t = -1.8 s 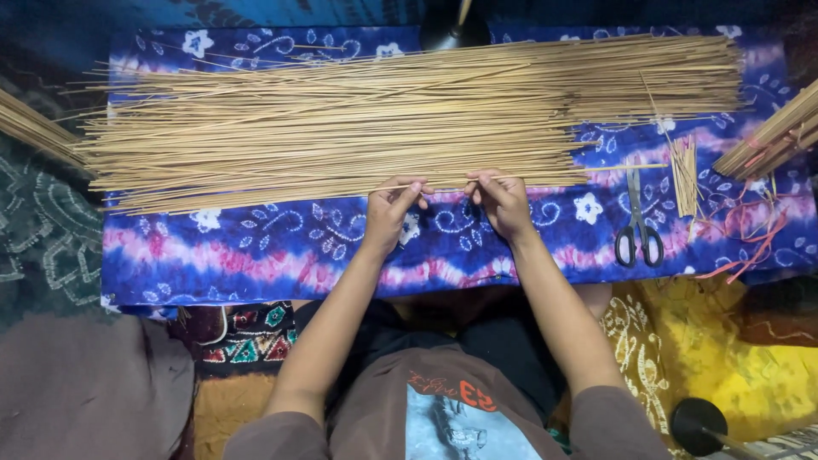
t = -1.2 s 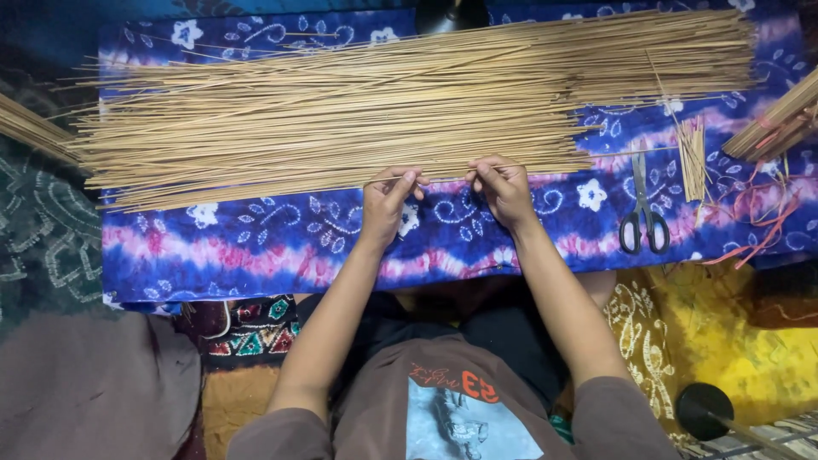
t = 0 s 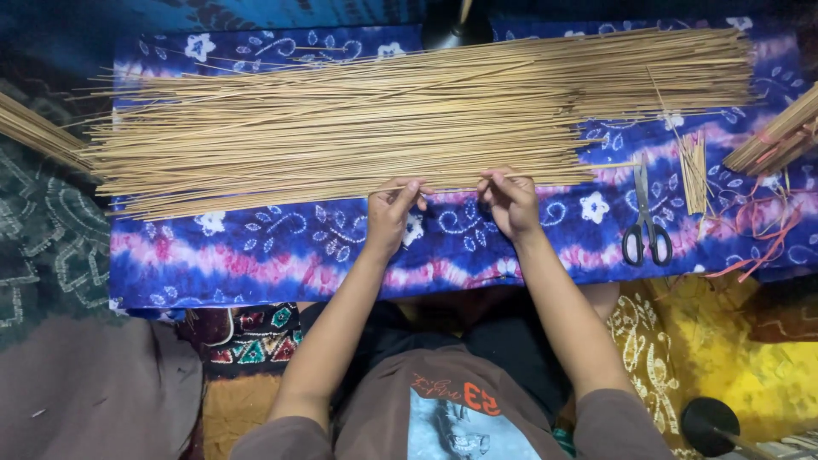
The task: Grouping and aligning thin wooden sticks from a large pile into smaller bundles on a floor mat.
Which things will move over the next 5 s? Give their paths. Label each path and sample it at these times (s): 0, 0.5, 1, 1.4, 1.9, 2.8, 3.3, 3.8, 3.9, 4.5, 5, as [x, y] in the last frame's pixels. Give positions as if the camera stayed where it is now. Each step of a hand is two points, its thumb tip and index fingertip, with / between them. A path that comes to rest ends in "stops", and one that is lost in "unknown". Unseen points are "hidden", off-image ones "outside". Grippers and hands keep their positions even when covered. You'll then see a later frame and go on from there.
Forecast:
left hand: [415, 182]/[423, 177] [420, 183]/[427, 177] [418, 182]/[426, 178] [421, 185]/[429, 179] [411, 182]/[422, 177] [416, 183]/[425, 180] [407, 180]/[417, 175] [391, 174]/[408, 171] [388, 172]/[410, 171] [409, 179]/[422, 178] [395, 177]/[408, 176]

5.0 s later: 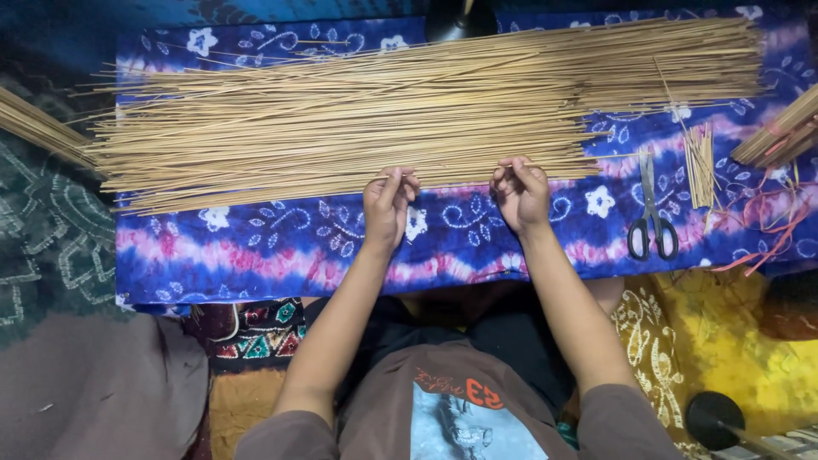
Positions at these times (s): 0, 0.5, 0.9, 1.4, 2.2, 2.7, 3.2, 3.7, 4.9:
long thin wooden stick: [389, 178] [384, 177] [371, 191] [370, 191] [385, 174] [400, 170] [385, 185] [378, 190] [358, 194]
left hand: [398, 171]/[412, 170] [408, 172]/[418, 169] [430, 182]/[436, 176] [426, 180]/[433, 177] [392, 169]/[401, 167] [397, 169]/[408, 164] [416, 177]/[427, 174] [424, 180]/[435, 188] [433, 185]/[435, 175]
right hand: [515, 160]/[502, 162] [513, 159]/[501, 160] [495, 165]/[490, 178] [495, 169]/[495, 188] [519, 156]/[506, 168] [518, 166]/[504, 160] [502, 174]/[487, 171] [491, 175]/[474, 175] [498, 168]/[480, 168]

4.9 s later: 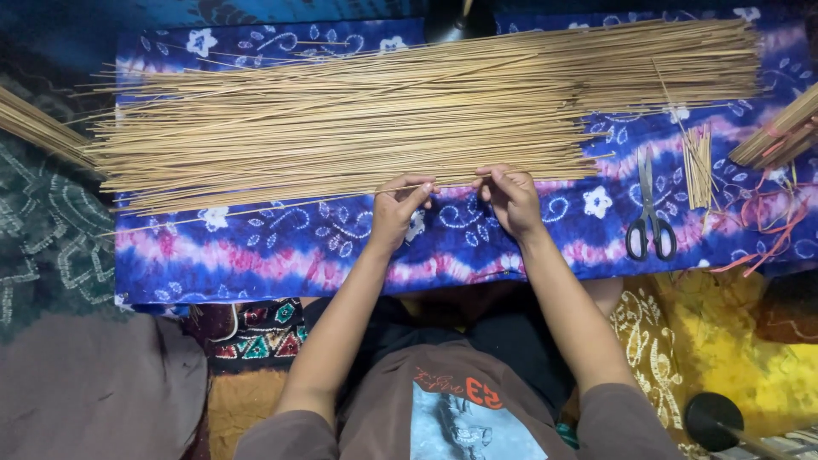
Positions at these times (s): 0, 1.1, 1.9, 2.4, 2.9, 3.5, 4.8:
long thin wooden stick: [358, 194] [362, 187] [379, 186] [369, 192] [357, 190] [347, 189] [339, 188]
left hand: [433, 185]/[435, 175] [425, 179]/[431, 182] [414, 175]/[422, 173] stops
right hand: [498, 169]/[479, 168] [510, 168]/[491, 168] [516, 163]/[502, 163] [506, 167]/[495, 166] [497, 172]/[489, 169] [505, 169]/[496, 167] [488, 174]/[481, 173]

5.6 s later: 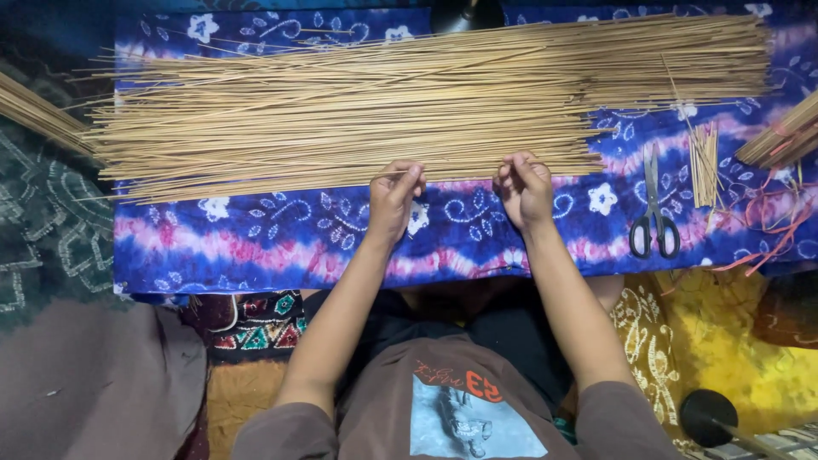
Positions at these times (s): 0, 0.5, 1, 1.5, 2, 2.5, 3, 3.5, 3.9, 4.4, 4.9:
long thin wooden stick: [332, 179] [321, 196] [325, 184] [317, 203] [317, 206] [316, 204] [315, 205] [315, 206] [315, 204] [314, 204] [330, 184]
left hand: [420, 166]/[424, 164] [435, 176]/[439, 169] [432, 175]/[437, 168] [440, 178]/[445, 173] [437, 180]/[437, 184] [434, 177]/[434, 187] [433, 176]/[430, 188] [433, 178]/[426, 190] [431, 175]/[423, 188] [431, 177]/[429, 180] [427, 173]/[433, 167]
right hand: [514, 156]/[506, 160] [509, 158]/[497, 162] [525, 155]/[508, 159] [514, 159]/[499, 164] [507, 162]/[490, 167] [507, 162]/[490, 167] [505, 163]/[490, 168] [506, 164]/[489, 168] [505, 163]/[489, 168] [504, 162]/[487, 166] [516, 157]/[503, 160]

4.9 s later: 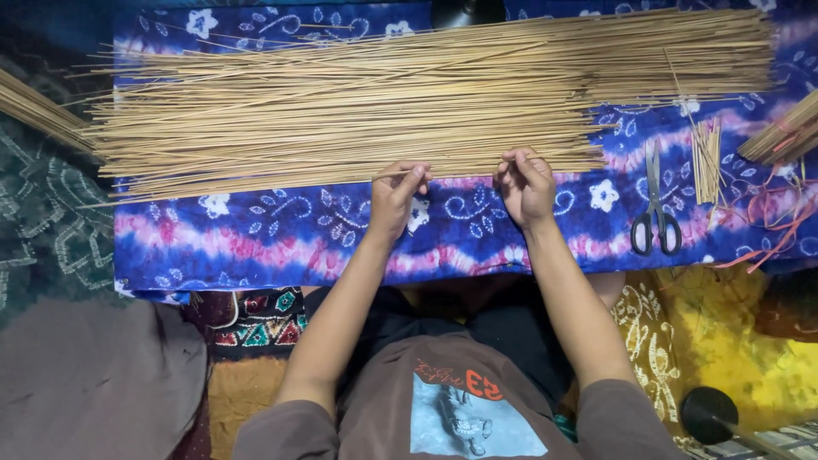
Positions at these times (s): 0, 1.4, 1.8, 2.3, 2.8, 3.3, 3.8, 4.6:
long thin wooden stick: [330, 181] [389, 175] stops
right hand: [516, 154]/[503, 157] [514, 151]/[506, 160] [508, 155]/[501, 178] [506, 159]/[505, 170] [505, 158]/[502, 181] [506, 160]/[501, 175] stops

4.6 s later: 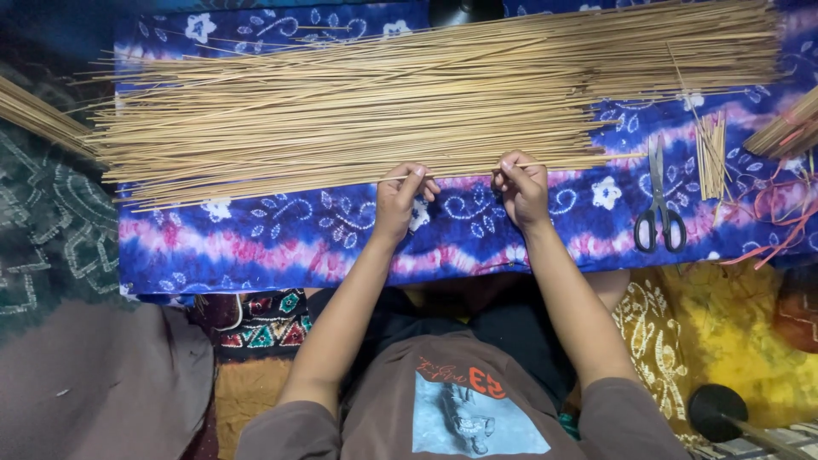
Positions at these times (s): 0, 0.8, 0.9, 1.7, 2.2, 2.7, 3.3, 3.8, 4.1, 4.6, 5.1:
long thin wooden stick: [389, 179] [390, 177] [390, 177] [402, 196] [398, 201] [399, 198] [400, 204] [394, 196] [399, 201] stops
left hand: [422, 168]/[432, 173] [424, 167]/[432, 174] [423, 167]/[431, 168] [417, 191]/[425, 190] [422, 192]/[433, 192] [419, 191]/[429, 191] [429, 197]/[435, 201] [409, 187]/[427, 189] stops
right hand: [506, 162]/[500, 171] [507, 159]/[505, 186] [507, 157]/[505, 189] [525, 180]/[513, 180] [508, 186]/[495, 187] [516, 183]/[496, 186] [511, 189]/[495, 196] [520, 184]/[504, 186] stops

